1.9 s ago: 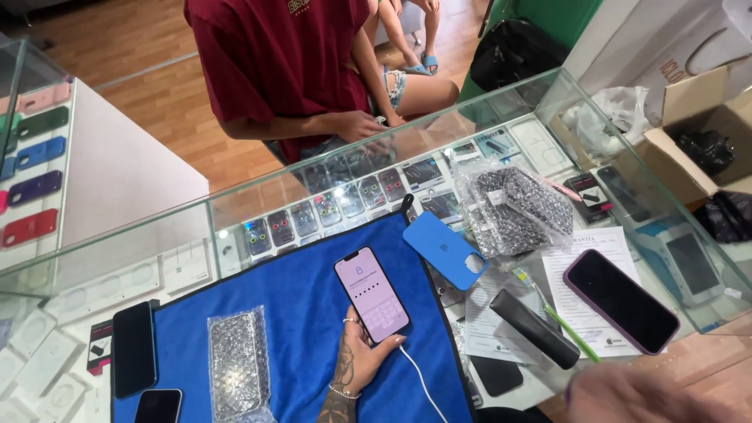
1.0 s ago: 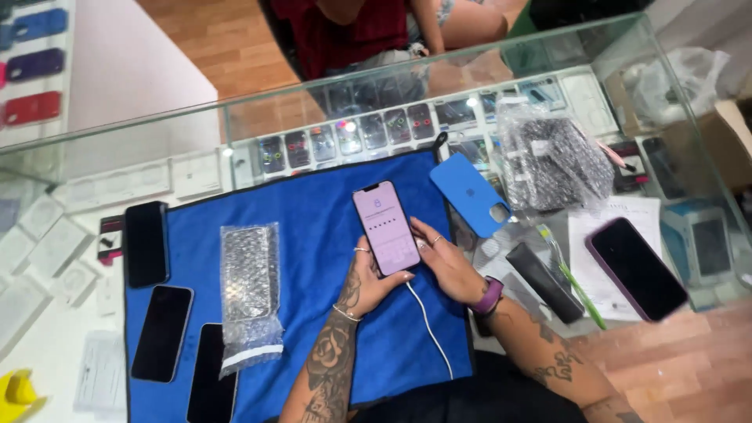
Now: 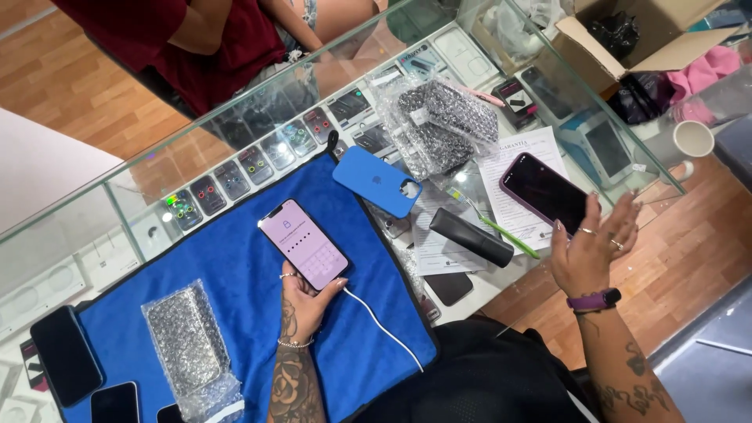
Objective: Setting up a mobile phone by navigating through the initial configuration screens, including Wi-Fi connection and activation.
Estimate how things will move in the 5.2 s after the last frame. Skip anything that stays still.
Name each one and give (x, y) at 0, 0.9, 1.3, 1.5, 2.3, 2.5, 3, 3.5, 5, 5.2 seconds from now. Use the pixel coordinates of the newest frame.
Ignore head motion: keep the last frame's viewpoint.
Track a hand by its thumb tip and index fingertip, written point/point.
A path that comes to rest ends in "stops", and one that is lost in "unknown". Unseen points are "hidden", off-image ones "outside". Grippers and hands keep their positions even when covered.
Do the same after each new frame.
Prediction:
right hand: (556, 225)/(589, 195) (543, 226)/(589, 188) (555, 232)/(624, 202) (538, 235)/(589, 203) (535, 230)/(585, 197) (565, 232)/(616, 207) (629, 228)/(627, 241) (668, 227)/(664, 212) (579, 236)/(600, 211) (571, 237)/(586, 208)

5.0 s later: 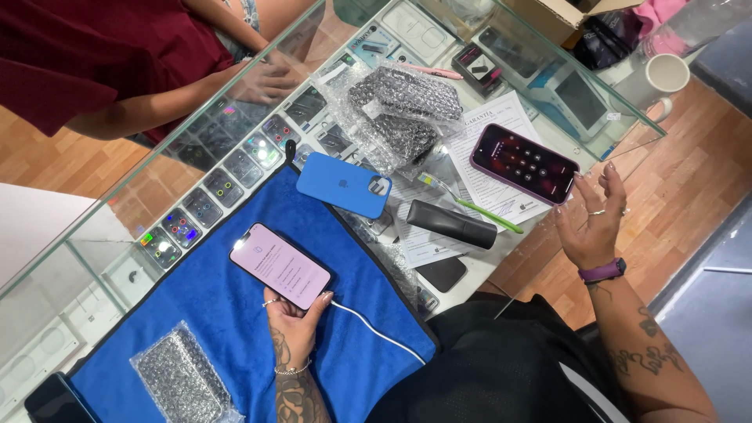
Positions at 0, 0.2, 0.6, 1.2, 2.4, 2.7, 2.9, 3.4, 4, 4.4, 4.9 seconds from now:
right hand: (562, 205)/(580, 175) (554, 207)/(565, 174) (541, 207)/(547, 175) (537, 208)/(545, 178) (535, 196)/(553, 144) (502, 192)/(525, 137) (504, 192)/(528, 138) (506, 194)/(533, 119) (300, 249)/(286, 222) (303, 281)/(277, 252) (337, 263)/(291, 240)

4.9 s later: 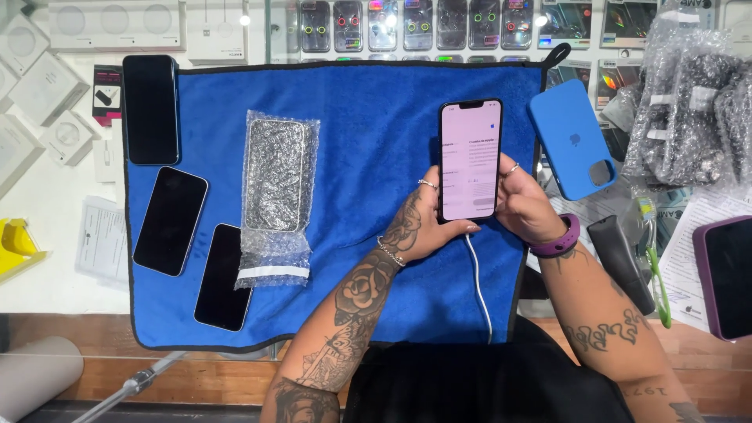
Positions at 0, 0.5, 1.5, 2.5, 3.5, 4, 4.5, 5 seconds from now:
smartphone with pale pink screen and white charging cable: (470, 160) (470, 159) (475, 162) (476, 162) (484, 169) stops
left hand: (473, 221)/(460, 169) (476, 222)/(463, 171) (476, 224)/(464, 174) (477, 225)/(465, 175) (478, 232)/(471, 183) stops
right hand: (499, 208)/(476, 147) (478, 197)/(469, 144) (483, 167)/(473, 158) (503, 172)/(475, 158) (499, 151)/(486, 166) (510, 166)/(491, 168) (500, 176)/(480, 165) (496, 168)/(479, 162)

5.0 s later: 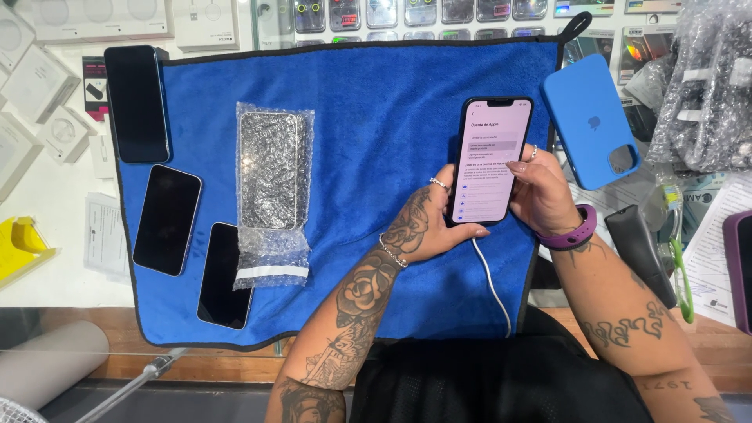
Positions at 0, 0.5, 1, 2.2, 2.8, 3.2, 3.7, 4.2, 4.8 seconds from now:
left hand: (489, 228)/(481, 175) (487, 227)/(480, 174) (485, 228)/(480, 176) (487, 231)/(483, 177) (490, 230)/(489, 174) (497, 230)/(490, 165) (493, 236)/(493, 168) (492, 237)/(475, 166) (475, 218)/(465, 155)
right hand: (507, 159)/(488, 152) (508, 156)/(488, 152) (514, 145)/(497, 158) (518, 145)/(495, 153) (534, 142)/(504, 151) (520, 157)/(502, 154) (533, 148)/(502, 150) (505, 210)/(490, 132) (490, 208)/(490, 133)

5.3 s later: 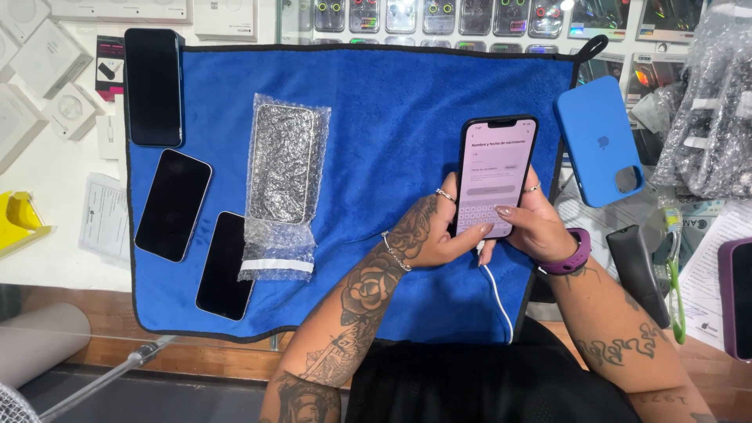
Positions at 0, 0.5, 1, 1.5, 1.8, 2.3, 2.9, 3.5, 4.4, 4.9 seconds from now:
left hand: (482, 228)/(478, 169) (472, 233)/(473, 168) (477, 235)/(472, 168) (477, 234)/(475, 168) (477, 234)/(475, 168) (478, 231)/(479, 171) (483, 233)/(478, 173) (472, 222)/(482, 173) (491, 264)/(482, 181) (491, 256)/(480, 172)
right hand: (499, 212)/(506, 147) (501, 227)/(505, 151) (503, 221)/(507, 159) (499, 235)/(499, 161) (497, 237)/(500, 162) (499, 234)/(501, 159) (501, 231)/(502, 159) (497, 233)/(503, 160) (523, 173)/(505, 164) (512, 220)/(507, 148)

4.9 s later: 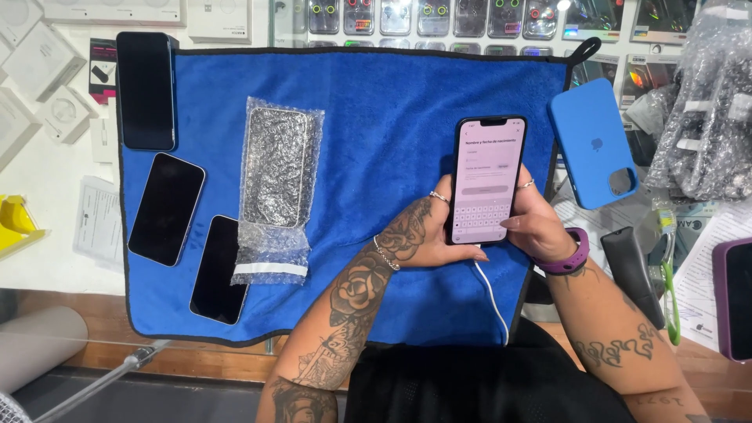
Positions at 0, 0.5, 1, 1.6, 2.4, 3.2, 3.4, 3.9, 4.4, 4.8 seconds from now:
smartphone with pale pink screen and white charging cable: (486, 180) (489, 182) (491, 183) (490, 185) (498, 192) (500, 192) (501, 194) (495, 185) stops
left hand: (486, 259)/(474, 175) (483, 244)/(473, 172) (471, 226)/(476, 175) (476, 229)/(476, 184) (489, 264)/(470, 185) (487, 261)/(479, 180) (488, 262)/(484, 180) (487, 259)/(479, 176) stops
right hand: (507, 223)/(502, 151) (501, 220)/(506, 152) (495, 219)/(507, 157) (501, 218)/(507, 157) (525, 177)/(504, 162) (516, 187)/(497, 164) (508, 182)/(494, 169) (517, 201)/(493, 159) (509, 206)/(492, 163) (495, 202)/(493, 167)

